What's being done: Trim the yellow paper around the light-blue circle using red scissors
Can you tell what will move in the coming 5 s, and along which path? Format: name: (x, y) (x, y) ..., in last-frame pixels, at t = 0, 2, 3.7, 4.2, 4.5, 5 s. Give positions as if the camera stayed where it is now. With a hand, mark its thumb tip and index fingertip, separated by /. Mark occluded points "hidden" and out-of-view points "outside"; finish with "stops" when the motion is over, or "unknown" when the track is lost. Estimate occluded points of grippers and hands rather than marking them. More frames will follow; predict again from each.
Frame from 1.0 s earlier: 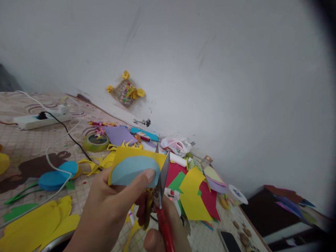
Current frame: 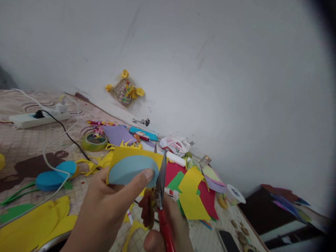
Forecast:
red and yellow handled scissors: (160, 201) (163, 201) (164, 198) (202, 191) (193, 186) (169, 194)
yellow paper with light-blue oval template: hidden (136, 168) (134, 167) (150, 179) (160, 187) (135, 153)
right hand: (143, 251)/(139, 204) (156, 242)/(151, 196) (156, 221)/(156, 207) (189, 208)/(186, 196) (166, 194)/(173, 188) (155, 207)/(151, 194)

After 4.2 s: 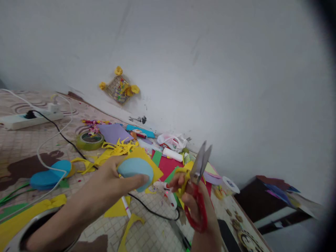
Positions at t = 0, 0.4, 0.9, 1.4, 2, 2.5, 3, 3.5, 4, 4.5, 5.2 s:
red and yellow handled scissors: (194, 182) (186, 178) (162, 186) (144, 193) (152, 193) (154, 192) (153, 192) (155, 191) (156, 192) stops
yellow paper with light-blue oval template: (143, 173) (153, 180) (127, 149) (105, 141) (130, 159) (133, 163) stops
right hand: (181, 198)/(179, 188) (160, 187)/(167, 181) (148, 199)/(145, 188) (132, 216)/(133, 203) (141, 223)/(134, 199) (142, 222)/(138, 190) (139, 229)/(139, 189) (141, 226)/(143, 183) (143, 230)/(146, 190) (141, 234)/(142, 189) (146, 232)/(145, 190)

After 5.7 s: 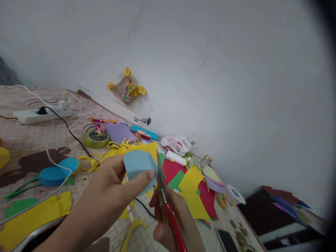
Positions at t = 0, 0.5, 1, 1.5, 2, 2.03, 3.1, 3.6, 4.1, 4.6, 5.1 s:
red and yellow handled scissors: (164, 199) (164, 198) (166, 198) (167, 198) (166, 198) (166, 198) (168, 199) (168, 198) (171, 201) (207, 186) (202, 185)
yellow paper with light-blue oval template: (141, 166) (141, 166) (141, 166) (141, 168) (140, 167) (140, 167) (142, 171) (142, 171) (142, 173) (164, 204) (162, 196)
left hand: (156, 174)/(150, 185) (154, 173)/(148, 184) (155, 174)/(148, 184) (155, 178)/(150, 182) (154, 177)/(150, 187) (154, 177)/(148, 188) (156, 182)/(157, 190) (153, 184)/(155, 191) (156, 181)/(154, 192) (164, 214)/(163, 220) (172, 199)/(165, 209)
right hand: (157, 240)/(153, 198) (157, 237)/(156, 204) (159, 231)/(158, 198) (162, 238)/(159, 205) (166, 244)/(158, 211) (166, 245)/(158, 210) (167, 239)/(159, 207) (166, 242)/(163, 215) (168, 247)/(164, 211) (175, 196)/(181, 191) (171, 193)/(178, 187)

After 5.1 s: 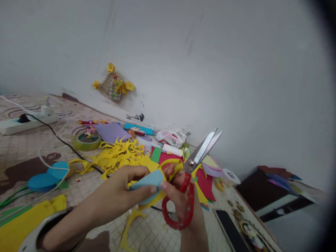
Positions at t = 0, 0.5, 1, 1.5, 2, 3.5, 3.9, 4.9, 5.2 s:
red and yellow handled scissors: (188, 171) (132, 192) (133, 192) (136, 190) (141, 186) (140, 184) (142, 184) (144, 185) (146, 186)
yellow paper with light-blue oval template: (149, 186) (102, 146) (98, 150) (105, 150) (123, 161) (122, 163) stops
left hand: (157, 188)/(152, 198) (112, 139)/(108, 147) (109, 140)/(105, 150) (115, 143)/(113, 153) (130, 156)/(125, 168) (132, 156)/(127, 173) (136, 158)/(130, 174) stops
right hand: (158, 182)/(165, 177) (117, 215)/(116, 202) (117, 224)/(117, 205) (122, 219)/(121, 201) (123, 214)/(124, 194) (115, 213)/(124, 182) (117, 212)/(124, 188) (124, 215)/(130, 188) (129, 216)/(132, 191)

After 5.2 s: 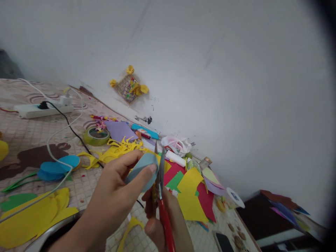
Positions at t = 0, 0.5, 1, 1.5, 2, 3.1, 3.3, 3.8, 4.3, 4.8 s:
red and yellow handled scissors: (160, 195) (160, 195) (160, 196) (161, 197) (161, 198) (164, 200) (164, 202) (164, 200) stops
yellow paper with light-blue oval template: (144, 170) (143, 169) (142, 170) (142, 171) (142, 172) (138, 175) stops
left hand: (155, 165)/(150, 179) (158, 165)/(151, 182) (156, 165)/(148, 182) (156, 164)/(147, 182) (157, 168)/(148, 182) (154, 172)/(146, 178) (150, 176)/(144, 184) (156, 181)/(151, 188) (154, 182)/(153, 186) (150, 183)/(144, 186)
right hand: (146, 227)/(142, 198) (148, 230)/(144, 202) (151, 232)/(142, 204) (150, 237)/(141, 207) (153, 241)/(149, 195) (162, 246)/(152, 210) (167, 241)/(152, 207) (164, 244)/(150, 202) (161, 244)/(151, 197) (157, 241)/(154, 196)

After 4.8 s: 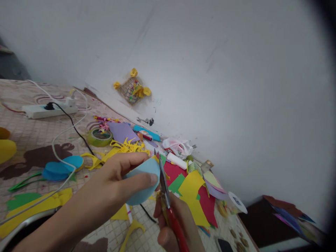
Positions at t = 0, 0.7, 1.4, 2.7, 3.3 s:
red and yellow handled scissors: (167, 202) (202, 225) (194, 195) (166, 204) (167, 204)
yellow paper with light-blue oval template: (143, 179) (141, 173) (155, 194) (140, 182) (142, 182)
left hand: (155, 186)/(150, 189) (157, 172)/(147, 182) (168, 182)/(161, 197) (155, 169)/(144, 185) (156, 170)/(147, 187)
right hand: (161, 245)/(156, 199) outside/(181, 213) (170, 200)/(169, 193) (163, 241)/(155, 197) (161, 242)/(157, 199)

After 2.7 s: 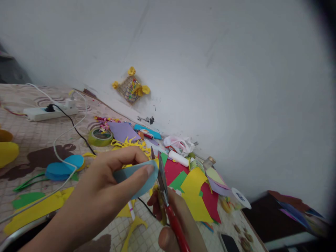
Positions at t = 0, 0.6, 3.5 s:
yellow paper with light-blue oval template: (138, 178) (139, 179) (146, 209)
left hand: (153, 166)/(142, 182) (153, 166)/(144, 183) (164, 200)/(152, 215)

